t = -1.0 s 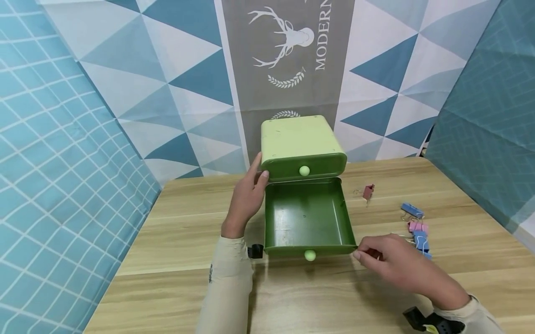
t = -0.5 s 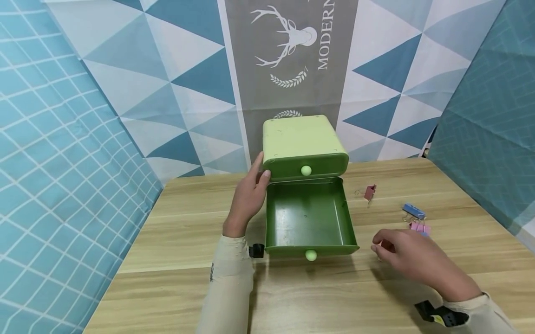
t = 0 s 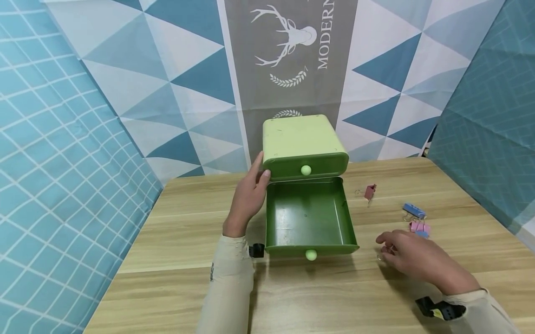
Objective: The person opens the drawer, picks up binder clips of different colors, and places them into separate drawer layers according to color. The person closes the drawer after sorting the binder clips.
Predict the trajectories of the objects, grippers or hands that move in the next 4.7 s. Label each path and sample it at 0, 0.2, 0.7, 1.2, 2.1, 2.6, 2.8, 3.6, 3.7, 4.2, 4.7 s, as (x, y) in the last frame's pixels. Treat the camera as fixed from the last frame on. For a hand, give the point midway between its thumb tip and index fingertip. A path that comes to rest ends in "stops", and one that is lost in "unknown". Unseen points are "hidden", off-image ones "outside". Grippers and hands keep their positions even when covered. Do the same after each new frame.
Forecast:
small pink binder clip: hidden hidden (391, 250) (390, 249) (388, 246) (385, 243) (384, 241) (382, 234) (381, 234) (376, 223) (361, 215)
right hand: (376, 252) (377, 253) (379, 255) (380, 257) (380, 252) (379, 248) (378, 246) (376, 233) (376, 230) (373, 217) (359, 211)

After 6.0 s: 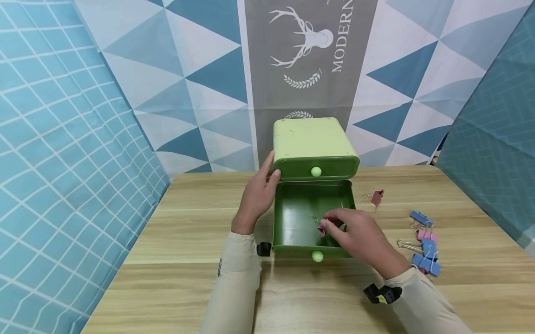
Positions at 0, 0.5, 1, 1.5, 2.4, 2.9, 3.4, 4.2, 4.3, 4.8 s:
small pink binder clip: (322, 228) (313, 233) (307, 236) (305, 236) (304, 243) stops
right hand: (318, 225) (308, 230) (303, 232) (301, 231) (304, 224) (323, 219) (351, 219) (373, 223) (375, 223) (386, 224)

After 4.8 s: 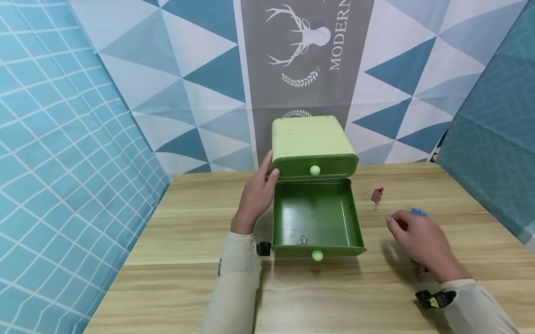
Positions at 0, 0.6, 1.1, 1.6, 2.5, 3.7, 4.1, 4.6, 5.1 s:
small pink binder clip: (421, 270) (421, 270) (421, 270) (421, 270) (421, 270) hidden hidden hidden (390, 242)
right hand: (386, 222) (401, 225) (416, 227) (425, 226) (433, 252) (411, 276) (411, 272) (402, 255) (386, 241)

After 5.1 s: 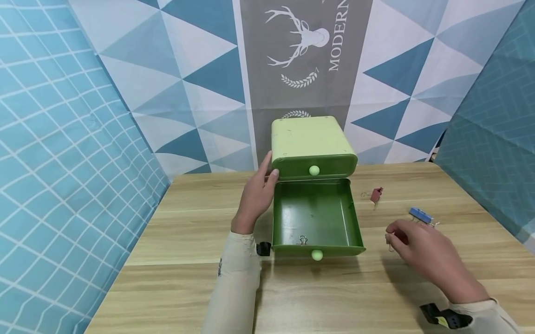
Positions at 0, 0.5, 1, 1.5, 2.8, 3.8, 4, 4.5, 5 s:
small pink binder clip: (390, 241) (377, 232) (358, 229) (339, 231) (328, 242) stops
right hand: (385, 240) (373, 231) (352, 225) (332, 230) (327, 223) (376, 223) (383, 225) (406, 227) (417, 231)

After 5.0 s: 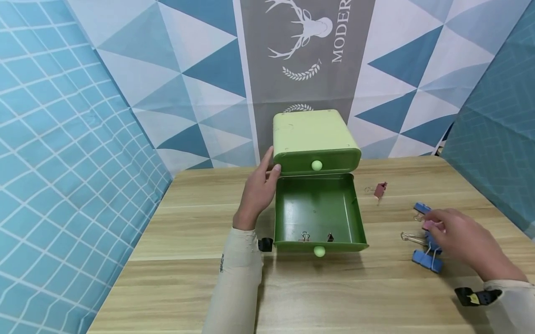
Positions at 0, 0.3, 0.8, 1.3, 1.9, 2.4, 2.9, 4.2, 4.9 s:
large pink binder clip: (431, 226) (431, 226) (431, 226) (431, 226) (429, 233) (422, 230) (419, 227) (399, 221) (378, 217)
right hand: (422, 227) (423, 228) (438, 223) (442, 220) (433, 225) (426, 220) (422, 217) (400, 210) (379, 204)

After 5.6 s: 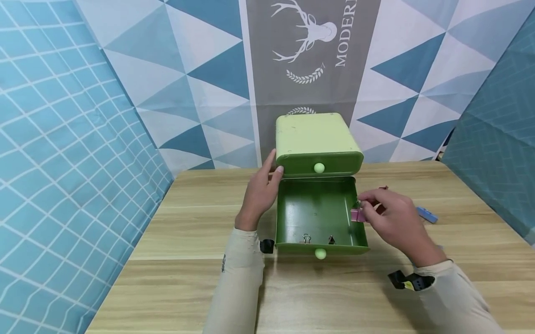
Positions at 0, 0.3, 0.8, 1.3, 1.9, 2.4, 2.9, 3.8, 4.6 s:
large pink binder clip: (359, 215) (339, 220) (317, 227) (311, 236) stops
right hand: (358, 202) (336, 209) (312, 218) (307, 222) (321, 218) (344, 205) (362, 203) (376, 209) (374, 208)

